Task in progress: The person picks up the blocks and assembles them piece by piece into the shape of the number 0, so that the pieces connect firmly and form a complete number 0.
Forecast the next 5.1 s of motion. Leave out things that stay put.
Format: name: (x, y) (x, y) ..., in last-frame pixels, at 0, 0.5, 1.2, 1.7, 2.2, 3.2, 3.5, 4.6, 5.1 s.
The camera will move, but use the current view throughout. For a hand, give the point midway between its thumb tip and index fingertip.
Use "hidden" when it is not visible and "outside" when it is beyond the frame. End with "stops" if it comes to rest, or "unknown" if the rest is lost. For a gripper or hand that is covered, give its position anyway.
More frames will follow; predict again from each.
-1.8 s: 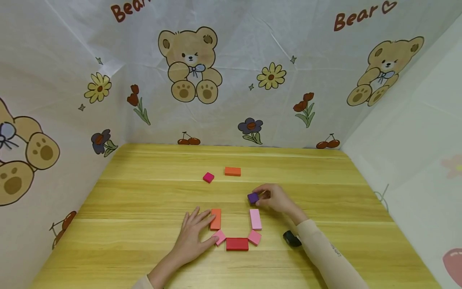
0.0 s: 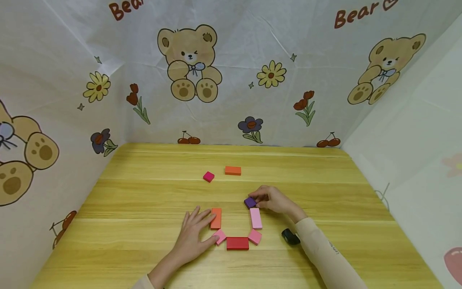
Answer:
right hand: (256, 202) (256, 201) (256, 202) (256, 201) (260, 193) (260, 225) stops

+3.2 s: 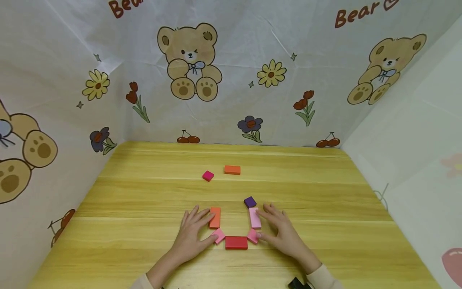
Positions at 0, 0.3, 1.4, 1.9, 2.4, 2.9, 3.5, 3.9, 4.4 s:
small magenta square block: (208, 176) (208, 176) (208, 176) (208, 176) (209, 176) (210, 177) (208, 179) (211, 189) (219, 199)

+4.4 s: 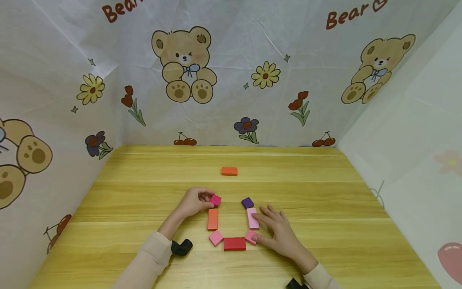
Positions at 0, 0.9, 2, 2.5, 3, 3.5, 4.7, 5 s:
left hand: (217, 201) (217, 203) (212, 200) (215, 220) (218, 224) stops

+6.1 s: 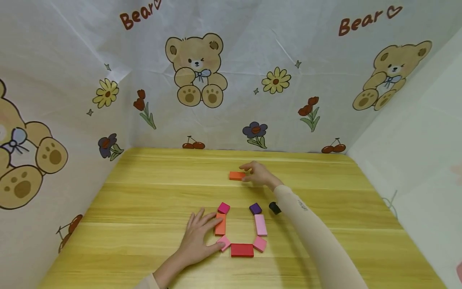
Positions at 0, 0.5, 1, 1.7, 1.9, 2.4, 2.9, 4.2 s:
orange rectangular block: (238, 176) (237, 176) (238, 178) (240, 192) (241, 196) (240, 201) (239, 203) hidden
right hand: (244, 175) (243, 177) (245, 179) (248, 193) (248, 197) (246, 202) (246, 204) unknown

